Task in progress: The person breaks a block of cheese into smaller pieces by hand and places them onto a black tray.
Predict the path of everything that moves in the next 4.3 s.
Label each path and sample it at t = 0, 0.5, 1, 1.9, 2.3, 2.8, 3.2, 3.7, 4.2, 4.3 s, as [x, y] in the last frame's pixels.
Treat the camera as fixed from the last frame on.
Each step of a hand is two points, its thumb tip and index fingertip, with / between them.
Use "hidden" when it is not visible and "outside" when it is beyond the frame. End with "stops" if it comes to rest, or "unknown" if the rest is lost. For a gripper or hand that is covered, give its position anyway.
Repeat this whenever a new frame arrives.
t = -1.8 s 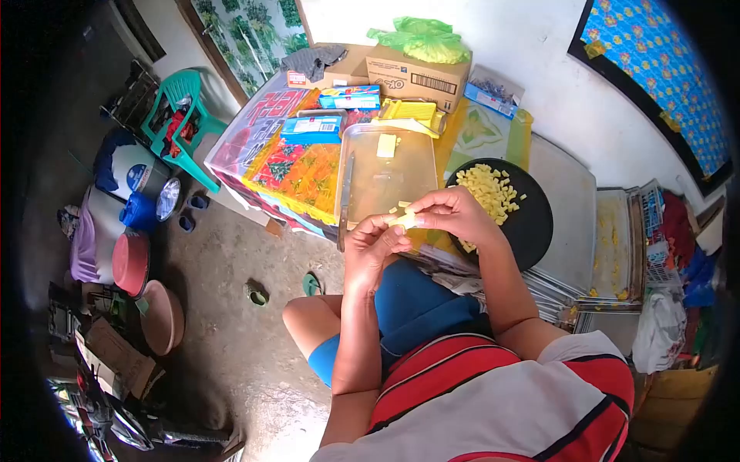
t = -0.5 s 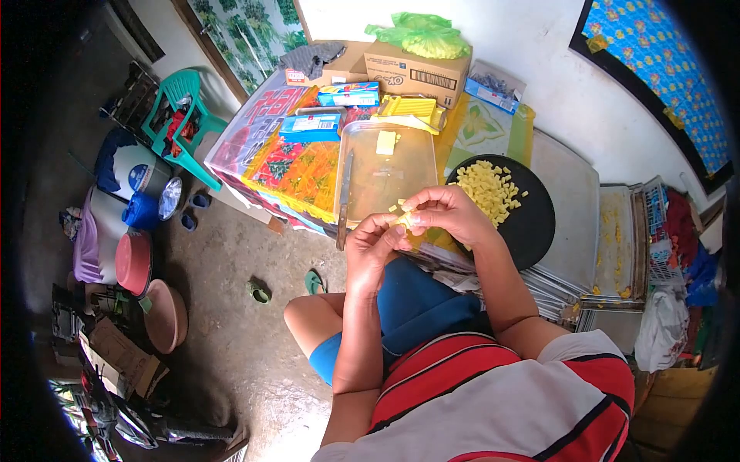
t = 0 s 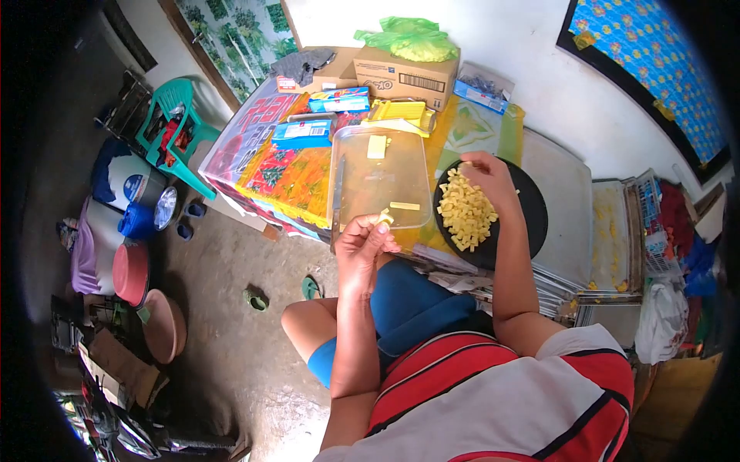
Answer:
small pale yellow cheese piece: [384, 217] [392, 213] [409, 219] [393, 216] [408, 220] [407, 224] [401, 221] [403, 220] [409, 216] [410, 214]
left hand: [381, 226]/[382, 219] [390, 220]/[390, 215] [409, 226]/[407, 219] [396, 225]/[395, 214] [410, 228]/[409, 219] [411, 233]/[410, 221] [405, 232]/[404, 221] stops
right hand: [463, 174]/[463, 162] [497, 172]/[499, 170] [425, 223]/[412, 207] [504, 179]/[502, 174] [444, 192]/[436, 188] [416, 222]/[407, 215] [409, 220]/[397, 213] [411, 219]/[397, 211] [412, 213]/[398, 211] [414, 210]/[399, 209]

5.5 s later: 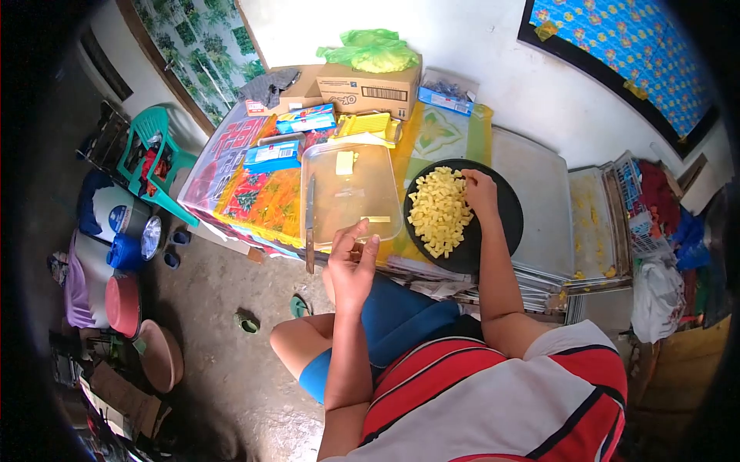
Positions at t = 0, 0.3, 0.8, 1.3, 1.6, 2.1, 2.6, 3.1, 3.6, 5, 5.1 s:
pale yellow cheese strip: [377, 218] [377, 218] [377, 218] [344, 221] [304, 233] [298, 241] [295, 238] [299, 232] stops
left hand: [374, 239]/[365, 223] [368, 239]/[363, 226] [348, 238]/[344, 228] [336, 243]/[333, 234] [345, 240]/[346, 232] [345, 246]/[346, 239] [338, 247]/[341, 234] [344, 236]/[346, 229] [341, 240]/[346, 231] stops
right hand: [467, 176]/[467, 170] [456, 174]/[459, 174] [424, 182]/[428, 173] [368, 225]/[363, 208] [349, 232]/[340, 203] [358, 226]/[350, 203] [364, 217]/[357, 194] [358, 223]/[355, 200] [358, 222]/[354, 201] [354, 226]/[351, 208] [355, 226]/[351, 208]

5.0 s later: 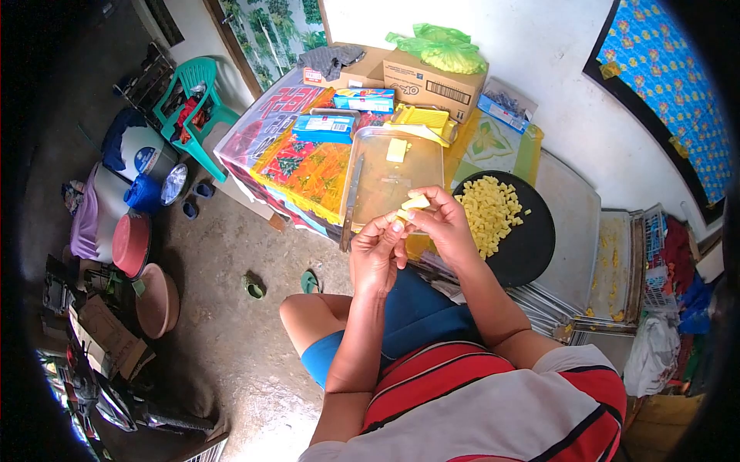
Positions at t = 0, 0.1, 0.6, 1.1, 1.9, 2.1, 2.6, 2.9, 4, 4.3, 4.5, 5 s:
pale yellow cheese strip: [413, 206] [413, 206] [413, 205] [407, 210] [409, 208] [410, 208] [506, 167] [539, 168] [477, 189] [451, 194] [439, 193] [428, 197]
left hand: [395, 223]/[400, 215] [391, 222]/[398, 213] [370, 214]/[389, 213] [386, 218]/[394, 219] [379, 223]/[382, 217] [382, 225]/[383, 214] [433, 227]/[435, 220] [482, 198]/[483, 194] [469, 192]/[470, 185] [432, 193]/[444, 191] [408, 200]/[417, 188] [415, 197]/[419, 197]
right hand: [412, 213]/[410, 195] [412, 213]/[411, 195] [411, 212]/[413, 194] [406, 220]/[406, 201] [411, 216]/[408, 200] [412, 216]/[409, 201] [506, 173]/[507, 160] [541, 174]/[542, 163] [480, 196]/[479, 183] [455, 200]/[452, 186] [444, 199]/[439, 184] [432, 203]/[428, 191]

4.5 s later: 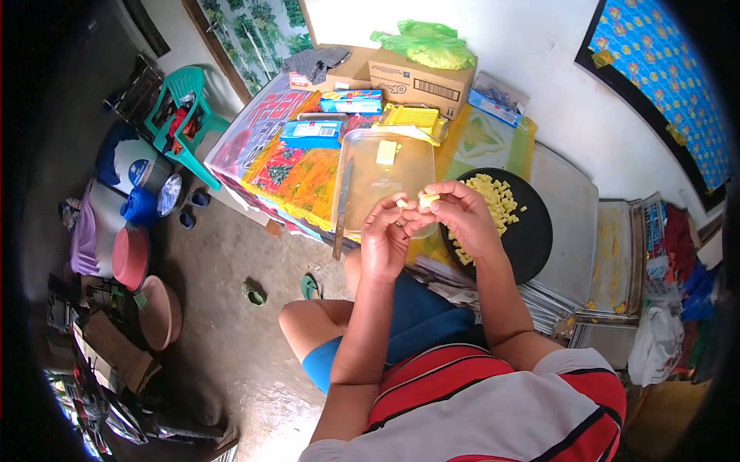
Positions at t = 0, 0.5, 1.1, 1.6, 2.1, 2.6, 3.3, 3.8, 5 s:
pale yellow cheese strip: [428, 200] [416, 205] [413, 203] [413, 208] [413, 209] [411, 210] [406, 213] hidden hidden
left hand: [396, 209]/[405, 196] [403, 205]/[408, 205] [380, 207]/[390, 204] [404, 208]/[408, 205] [394, 208]/[406, 205] [373, 205]/[398, 206] [395, 209]/[414, 210] [415, 220]/[414, 211] [409, 214]/[393, 190]
right hand: [433, 205]/[428, 190] [421, 210]/[417, 198] [421, 207]/[414, 194] [419, 214]/[416, 202] [424, 210]/[416, 200] [418, 215]/[416, 200] [419, 214]/[415, 193] [407, 207]/[391, 210] [489, 173]/[487, 169]

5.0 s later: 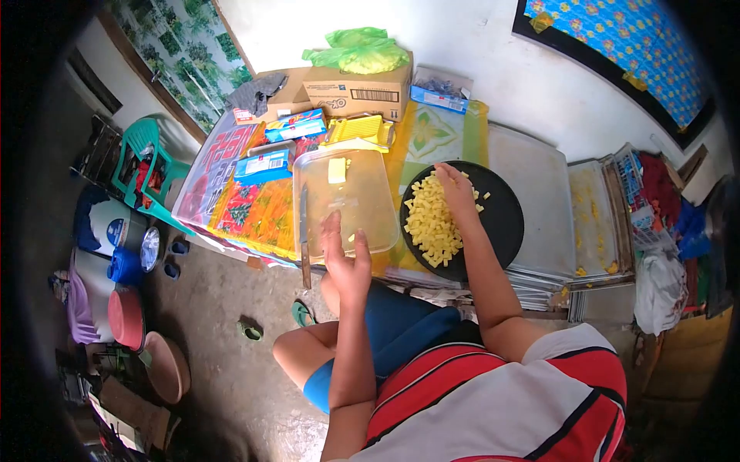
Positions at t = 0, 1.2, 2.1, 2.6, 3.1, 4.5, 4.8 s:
pale yellow cheese block: [338, 171] [332, 169] [355, 203] [345, 217] [346, 222] [346, 229] [348, 231]
left hand: [360, 234]/[339, 214] [322, 264]/[318, 256] [325, 258]/[327, 251] [344, 233]/[344, 227] [343, 239]/[346, 232] [324, 228]/[340, 232] [324, 226]/[338, 229]
right hand: [440, 170]/[437, 166] [330, 174]/[330, 167] [352, 204]/[356, 186] [349, 219]/[348, 194] [355, 232]/[345, 196] [349, 228]/[339, 204] [350, 231]/[339, 209]

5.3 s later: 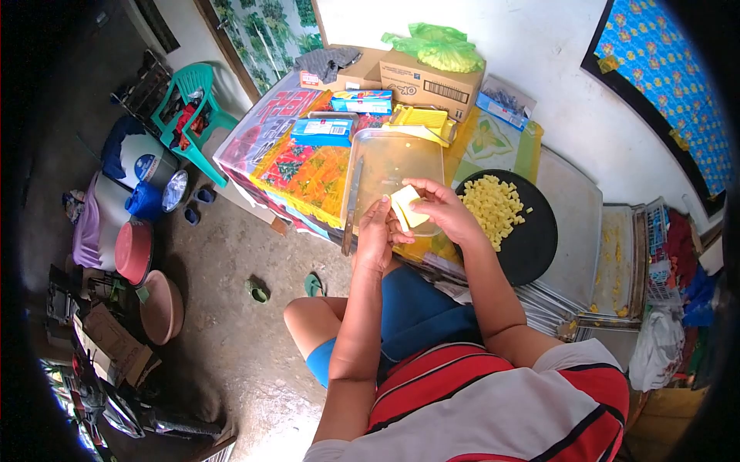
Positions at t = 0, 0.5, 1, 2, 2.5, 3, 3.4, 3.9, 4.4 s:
pale yellow cheese block: [409, 207] [416, 198] [419, 207] hidden hidden hidden hidden hidden [431, 207]
pale yellow cheese strip: [399, 216] [395, 215] [394, 212] [407, 215] [415, 204] [412, 208] [412, 206] [415, 201] hidden
left hand: [385, 196]/[399, 203] [379, 201]/[398, 201] [383, 207]/[395, 199] [412, 223]/[413, 216] [408, 216]/[409, 208] [408, 212]/[409, 207] [401, 209]/[408, 207] [395, 208]/[402, 202] [408, 210]/[410, 206]
right hand: [414, 206]/[405, 183] [418, 199]/[415, 177] [416, 197]/[418, 178] [416, 216]/[408, 209] [422, 204]/[415, 198] [419, 211]/[412, 202] [424, 204]/[414, 196] [429, 200]/[417, 192] [505, 194]/[505, 191]

